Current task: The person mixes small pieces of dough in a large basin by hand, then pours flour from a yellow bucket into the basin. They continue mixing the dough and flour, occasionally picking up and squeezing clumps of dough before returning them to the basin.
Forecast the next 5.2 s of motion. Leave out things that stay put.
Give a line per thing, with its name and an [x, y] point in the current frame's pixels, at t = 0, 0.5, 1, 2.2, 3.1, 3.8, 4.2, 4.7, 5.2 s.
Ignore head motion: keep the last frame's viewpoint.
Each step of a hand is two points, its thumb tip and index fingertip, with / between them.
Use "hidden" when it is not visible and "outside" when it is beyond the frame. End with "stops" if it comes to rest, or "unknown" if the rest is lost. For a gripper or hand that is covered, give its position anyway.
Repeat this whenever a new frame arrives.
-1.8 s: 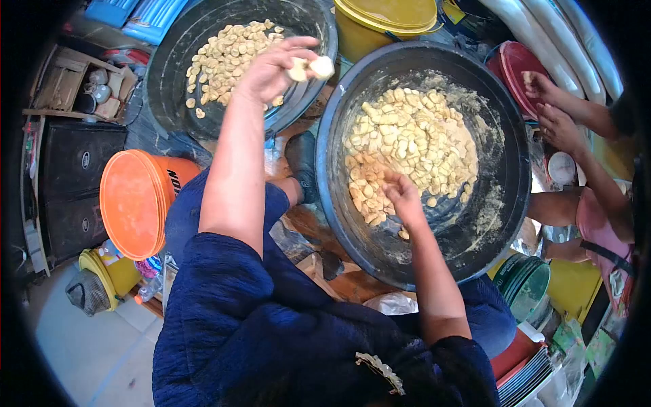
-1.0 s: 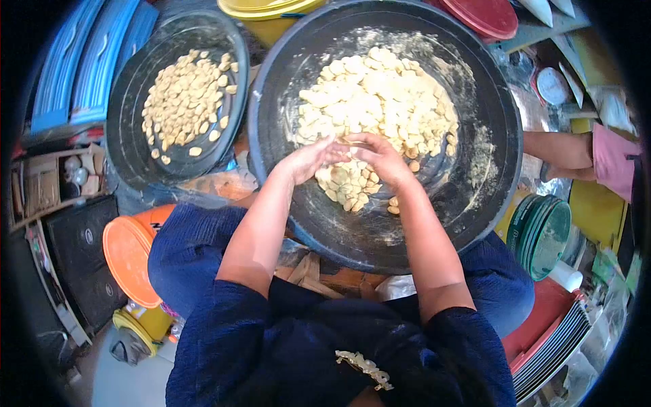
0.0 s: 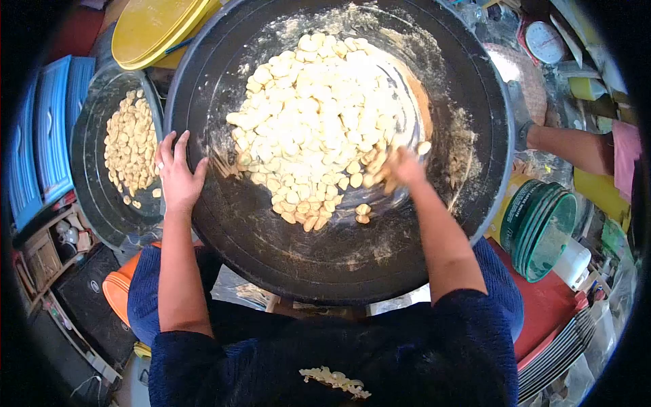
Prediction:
large pile of dough pieces: [313, 122] [314, 131] [303, 124] [310, 131] [287, 132] [291, 135] [278, 143] [291, 135] [267, 136]
left hand: [198, 156]/[186, 131] [184, 156]/[187, 149] [184, 156]/[187, 149] [181, 158]/[187, 149] [181, 156]/[185, 149] [182, 159]/[185, 150] [182, 161]/[185, 151] [181, 161]/[184, 150] [206, 169]/[194, 150]
right hand: [386, 157]/[399, 145] [408, 135]/[421, 142] [298, 165]/[284, 172] [338, 177]/[343, 191] [241, 200]/[242, 177] [310, 192]/[310, 174] [285, 195]/[286, 184] [297, 205]/[299, 190] [216, 169]/[214, 163]

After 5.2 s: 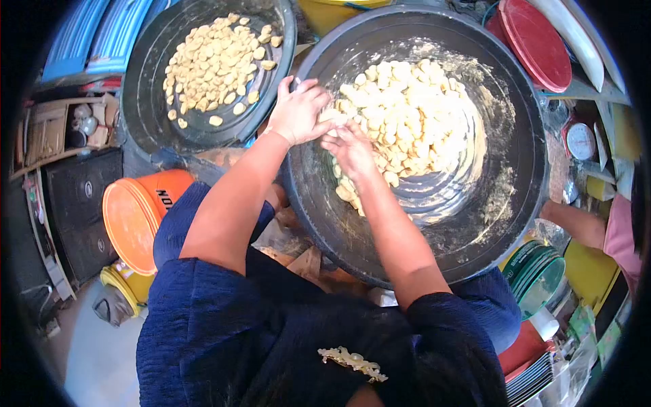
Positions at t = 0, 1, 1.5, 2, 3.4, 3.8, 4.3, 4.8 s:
left hand: [333, 118]/[326, 97] [327, 109]/[316, 108] [329, 104]/[321, 104] [322, 102]/[318, 101] [324, 99]/[321, 99] [324, 101]/[321, 99] [324, 99]/[320, 98] [321, 103]/[317, 102]
right hand: [340, 124]/[338, 118] [449, 115]/[453, 109] [342, 182]/[366, 178] [346, 172]/[345, 159] [477, 112]/[476, 107] [462, 167]/[470, 158] [464, 163]/[471, 165] [368, 180]/[372, 168]

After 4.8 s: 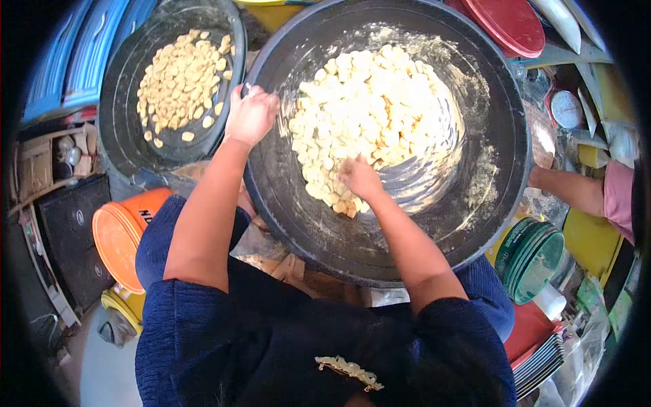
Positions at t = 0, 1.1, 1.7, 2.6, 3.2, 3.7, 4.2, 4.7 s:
large pile of dough pieces: [362, 118] [354, 116] [353, 125] [358, 129] [371, 134] [371, 121] stops
left hand: [275, 106]/[272, 106] [273, 103]/[271, 107] [274, 104]/[271, 104] [274, 104]/[273, 102] [282, 109]/[282, 105] [314, 143]/[304, 141] [342, 163]/[339, 163] [342, 169]/[339, 173]
right hand: [337, 176]/[340, 164] [340, 205]/[338, 192] [371, 200]/[368, 201] [348, 217]/[350, 197] [355, 176]/[349, 174] [344, 162]/[324, 168] [402, 167]/[412, 170] [419, 184]/[425, 190]

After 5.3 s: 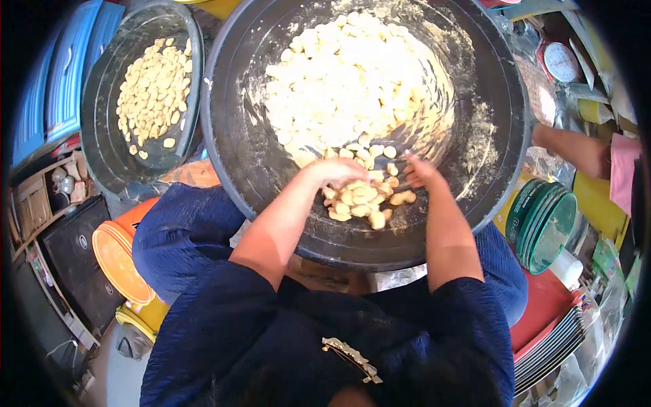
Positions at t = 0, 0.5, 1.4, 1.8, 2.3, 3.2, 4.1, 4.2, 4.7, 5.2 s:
large pile of dough pieces: [346, 94] [344, 95] [326, 96] [326, 96] [326, 96] [340, 94] [345, 83] stops
handful of dough pieces: [360, 195] [347, 184] [340, 188] [342, 177] [109, 103] hidden hidden hidden hidden hidden
handful of dough pieces: hidden hidden hidden hidden hidden hidden [344, 173] [350, 174] [114, 101] hidden
left hand: [370, 176]/[361, 181] [334, 152]/[333, 158] [333, 212]/[331, 171] [332, 194]/[330, 159] [76, 103]/[90, 84] [305, 136]/[298, 143] [340, 178]/[336, 157] [344, 174]/[340, 154] [94, 116]/[85, 109] [238, 112]/[224, 89]
right hand: [403, 149]/[405, 167] [381, 143]/[394, 145] [337, 189]/[346, 164] [335, 190]/[340, 165] [96, 70]/[100, 82] [408, 159]/[419, 158] [344, 179]/[352, 160] [346, 178]/[351, 158] [124, 114]/[138, 90] [401, 88]/[405, 80]

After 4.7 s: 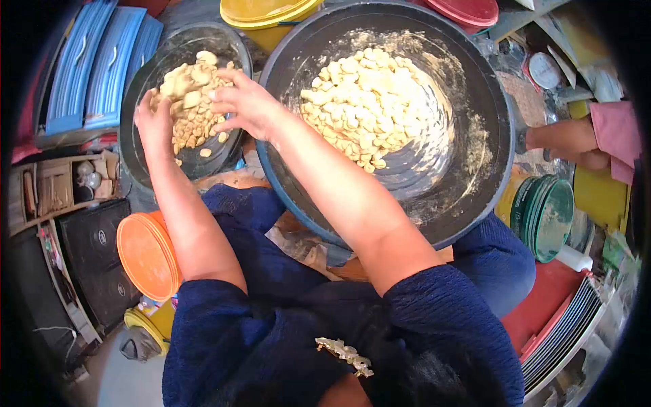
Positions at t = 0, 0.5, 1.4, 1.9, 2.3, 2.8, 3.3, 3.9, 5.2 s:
yellow flour bucket: [270, 16] [270, 16] outside outside outside outside outside outside outside
large pile of dough pieces: [366, 106] [361, 104] [346, 107] [346, 107] [346, 107] [346, 107] [346, 107] [346, 107] [359, 98]
left hand: [164, 97]/[151, 92] [284, 120]/[273, 101] outside [260, 34]/[231, 9] [289, 20]/[274, 1] [279, 28]/outside [266, 18]/[241, 1] [276, 22]/[251, 0] [264, 9]/[261, 8]
right hand: [216, 89]/[220, 80] [409, 105]/[411, 99] [275, 14]/[277, 5] outside outside [389, 25]/[364, 21] [400, 105]/[384, 103] [338, 18]/[341, 12] [363, 155]/[351, 143]

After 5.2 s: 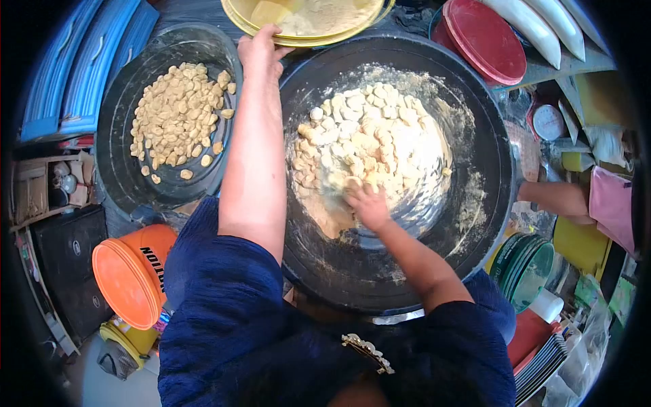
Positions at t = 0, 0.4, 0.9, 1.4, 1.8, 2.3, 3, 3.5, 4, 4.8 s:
yellow flour bucket: [305, 14] [282, 43] stops
large pile of dough pieces: [364, 148] [367, 152] [372, 159] [395, 172] stops
floury dough clump: hidden hidden hidden [366, 243] [389, 304] [403, 280] [415, 254] [415, 259] [392, 260] [410, 248]
left hand: [275, 25]/[271, 22] [283, 45]/[258, 48] [359, 195]/[342, 173] [373, 222]/[377, 229] [408, 291]/[422, 284] [419, 257]/[424, 239] [420, 242]/[429, 225] [421, 259]/[429, 241] [402, 229]/[415, 235] [410, 247]/[413, 233]
right hand: [357, 205]/[346, 191] [373, 178]/[380, 157] [394, 197]/[410, 198] [378, 234]/[372, 220] [413, 303]/[412, 264] [429, 264]/[420, 243] [433, 253]/[437, 224] [444, 247]/[443, 239] [416, 273]/[422, 234] [418, 251]/[416, 231]

